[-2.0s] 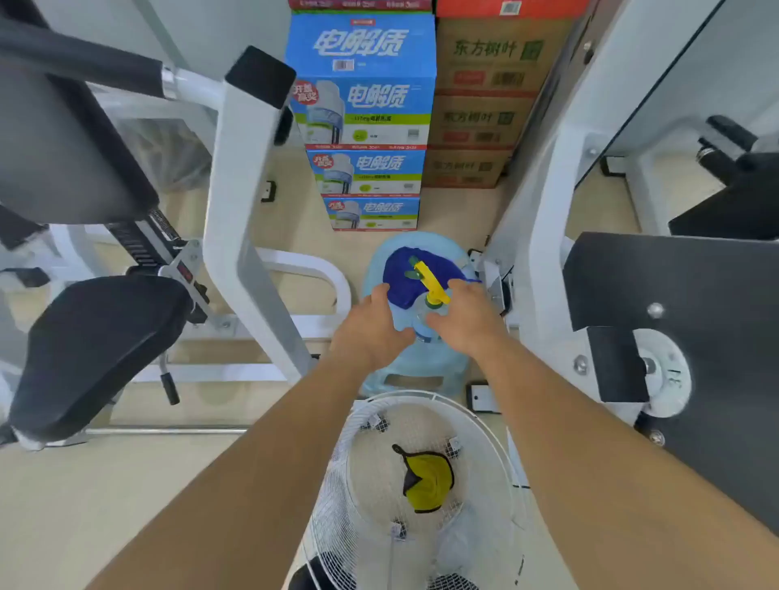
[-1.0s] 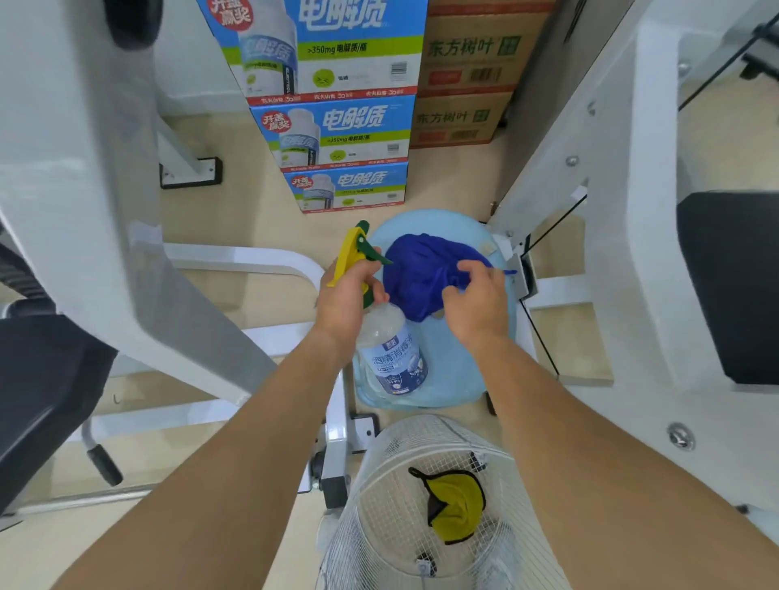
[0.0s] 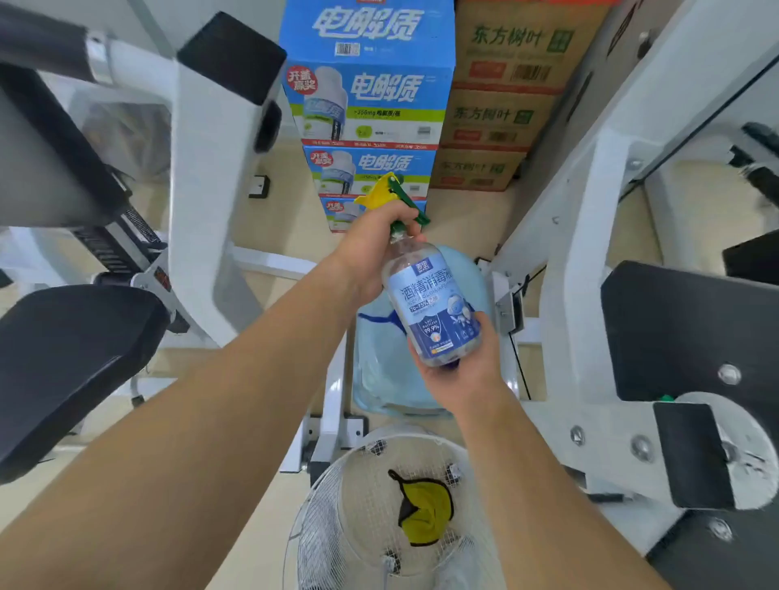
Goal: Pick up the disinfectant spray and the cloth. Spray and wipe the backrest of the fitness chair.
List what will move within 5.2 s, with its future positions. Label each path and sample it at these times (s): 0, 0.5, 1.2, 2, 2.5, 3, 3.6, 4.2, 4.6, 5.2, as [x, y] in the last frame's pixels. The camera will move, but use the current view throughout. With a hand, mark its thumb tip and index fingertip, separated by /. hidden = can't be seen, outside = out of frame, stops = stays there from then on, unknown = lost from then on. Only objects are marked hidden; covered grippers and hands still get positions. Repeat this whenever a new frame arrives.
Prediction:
clear spray bottle with yellow trigger head: [422, 290] [439, 266] hidden hidden hidden hidden hidden hidden hidden hidden
blue cloth: [448, 362] [510, 286] hidden hidden hidden hidden hidden hidden outside outside
left hand: [416, 219]/[410, 227] [457, 181]/[470, 119] unknown
right hand: [456, 311]/[437, 306] [472, 296]/[465, 285] unknown

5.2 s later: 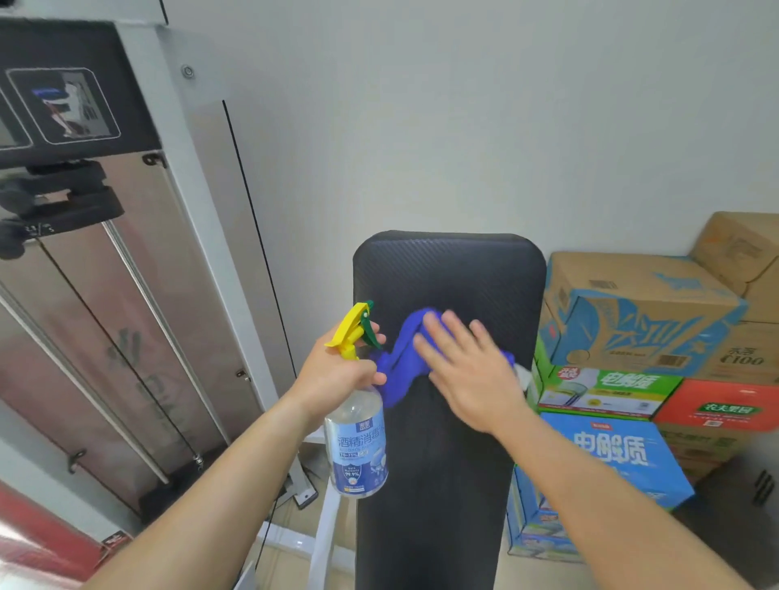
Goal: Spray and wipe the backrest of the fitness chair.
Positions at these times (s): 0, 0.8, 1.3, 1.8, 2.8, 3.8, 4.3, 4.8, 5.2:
clear spray bottle with yellow trigger head: [355, 426] [297, 432] [298, 379] [311, 336] [300, 347] [398, 369] [492, 368] [452, 357] [434, 378]
blue cloth: [415, 347] [382, 297] [383, 287] [479, 259] [389, 263] [500, 260] [591, 304] [510, 219] [536, 292]
left hand: [378, 380]/[379, 334] [322, 383]/[328, 339] [323, 331]/[333, 297] [349, 286]/[369, 261] [339, 294]/[366, 266] [435, 318]/[449, 290] [528, 308]/[530, 286] [490, 295]/[499, 267] [470, 324]/[479, 293]
right hand: [436, 368]/[421, 331] [374, 294]/[384, 246] [368, 289]/[364, 268] [508, 240]/[513, 251] [378, 227]/[389, 241] [532, 233]/[527, 253] [623, 279]/[613, 298] [521, 210]/[503, 233] [531, 307]/[527, 296]

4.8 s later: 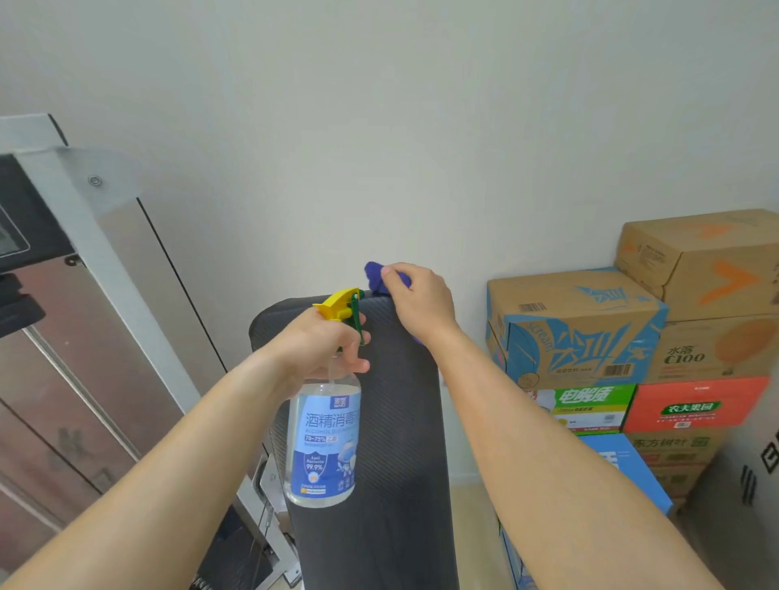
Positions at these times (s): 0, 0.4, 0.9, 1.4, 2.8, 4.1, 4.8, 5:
clear spray bottle with yellow trigger head: [325, 423] [311, 446] [300, 484] outside outside outside outside outside
blue cloth: [382, 277] [425, 339] [392, 300] [399, 432] [344, 454] [352, 440] [410, 467] [424, 564]
left hand: [355, 356]/[368, 326] [342, 387]/[355, 352] [332, 417]/[348, 378] [322, 529]/[339, 485] outside/[280, 559] outside/[282, 586] outside/[329, 580] outside/[339, 588]
right hand: [389, 268]/[379, 290] [418, 355]/[423, 342] [390, 314]/[395, 284] [405, 456]/[379, 431] [353, 465]/[330, 452] [353, 451]/[330, 432] [424, 494]/[402, 470] [452, 582]/[419, 562]

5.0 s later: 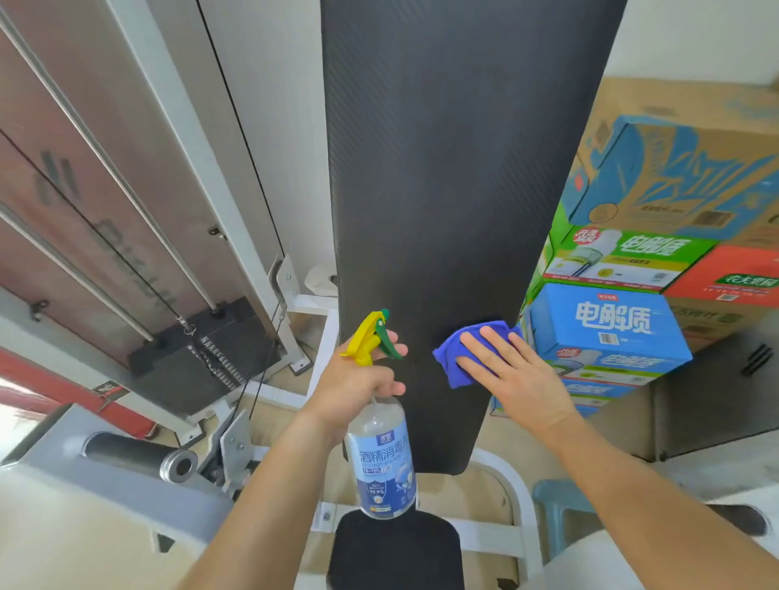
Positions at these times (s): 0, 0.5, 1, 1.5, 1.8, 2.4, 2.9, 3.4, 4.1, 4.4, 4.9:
clear spray bottle with yellow trigger head: [379, 439] [431, 440] [398, 449] [395, 430] [369, 455] [281, 402] [204, 312] [178, 243] [140, 283] [148, 294] [185, 305]
blue cloth: [472, 350] [557, 226] [456, 366] [494, 228] [446, 361] [392, 290] outside outside [318, 155] [348, 20] [363, 235]
left hand: [384, 389]/[396, 346] [445, 388]/[456, 351] [406, 406]/[415, 361] [396, 387]/[408, 342] [382, 411]/[390, 365] [286, 345]/[298, 296] [232, 255]/[268, 213] [217, 193]/[244, 160] [158, 225]/[214, 193] [176, 238]/[213, 194] [206, 256]/[238, 216]
right hand: [502, 368]/[466, 348] [574, 271]/[569, 216] [456, 389]/[424, 369] [489, 250]/[471, 211] [462, 374]/[433, 360] [422, 305]/[376, 288] [393, 29]/outside outside [338, 145]/[335, 151] [340, 55]/[328, 55] [317, 236]/[337, 248]

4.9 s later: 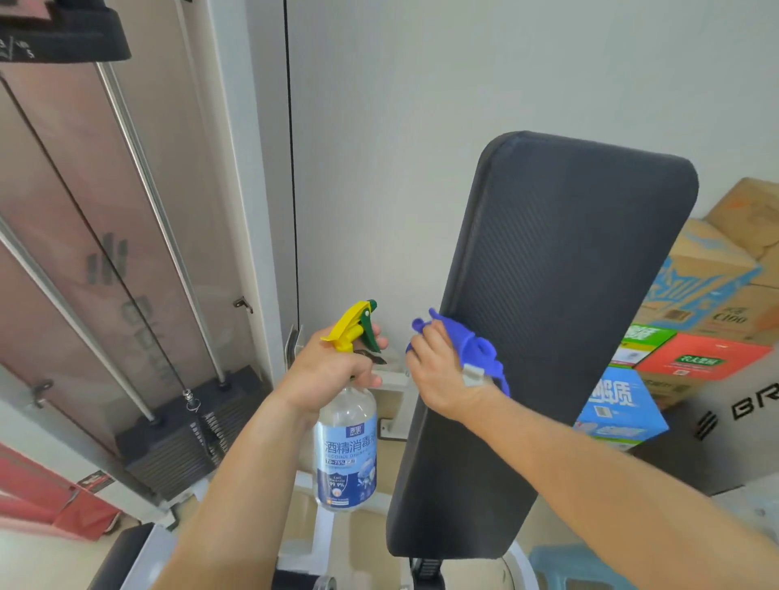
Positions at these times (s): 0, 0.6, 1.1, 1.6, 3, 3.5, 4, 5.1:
clear spray bottle with yellow trigger head: [346, 429] [382, 485] [405, 524] [401, 532] outside outside outside outside
blue cloth: [465, 348] [493, 233] [482, 245] [468, 308] [431, 421] [415, 475] [445, 464] [394, 521]
left hand: [371, 383]/[383, 340] [405, 426]/[408, 383] [426, 469]/[432, 429] [415, 479]/[414, 440] [379, 555]/[372, 517] outside/[399, 557] outside/[402, 561] outside
right hand: [425, 348]/[432, 355] [449, 232]/[460, 232] [453, 251]/[453, 242] [435, 330]/[438, 326] [412, 441]/[415, 441] [401, 507]/[401, 500] [473, 481]/[463, 466] [421, 536]/[412, 533]

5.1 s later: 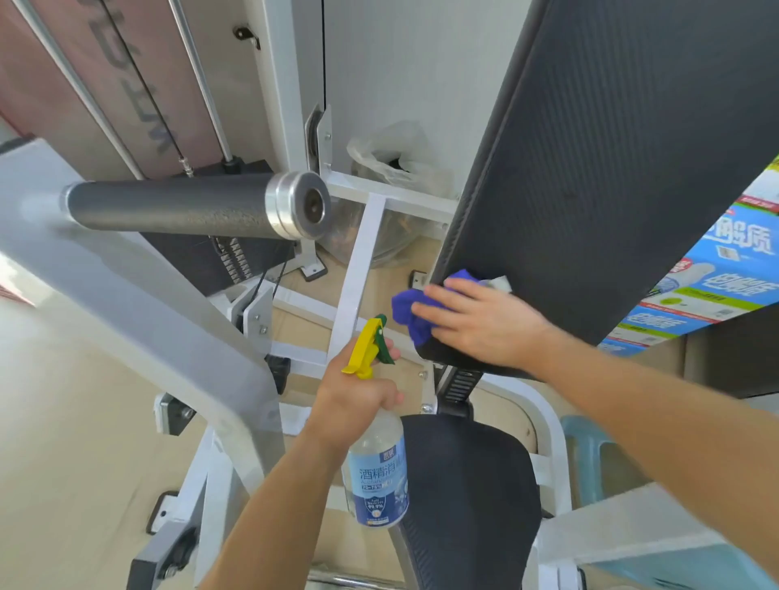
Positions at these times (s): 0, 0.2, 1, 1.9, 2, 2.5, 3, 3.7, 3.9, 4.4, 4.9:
clear spray bottle with yellow trigger head: [375, 449] [376, 449] [476, 421] [532, 453] [527, 454] [478, 449] [513, 449] [554, 438] [573, 434] [735, 302] outside
blue cloth: [428, 307] [463, 207] [631, 166] [666, 303] [652, 261] [526, 353] [617, 326] [660, 282] [600, 361] outside outside
left hand: [398, 399]/[400, 354] [401, 401]/[402, 357] [509, 380]/[508, 331] [563, 416]/[557, 369] [568, 421]/[549, 366] [504, 412]/[504, 361] [538, 418]/[549, 369] [592, 411]/[595, 360] [619, 409]/[619, 357] outside outside
right hand: [463, 325]/[451, 324] [489, 236]/[467, 231] [664, 207]/[619, 190] [667, 364]/[660, 321] [650, 313]/[648, 267] [562, 371]/[525, 361] [591, 348]/[633, 320] [637, 316]/[670, 275] [592, 385]/[578, 369] outside outside

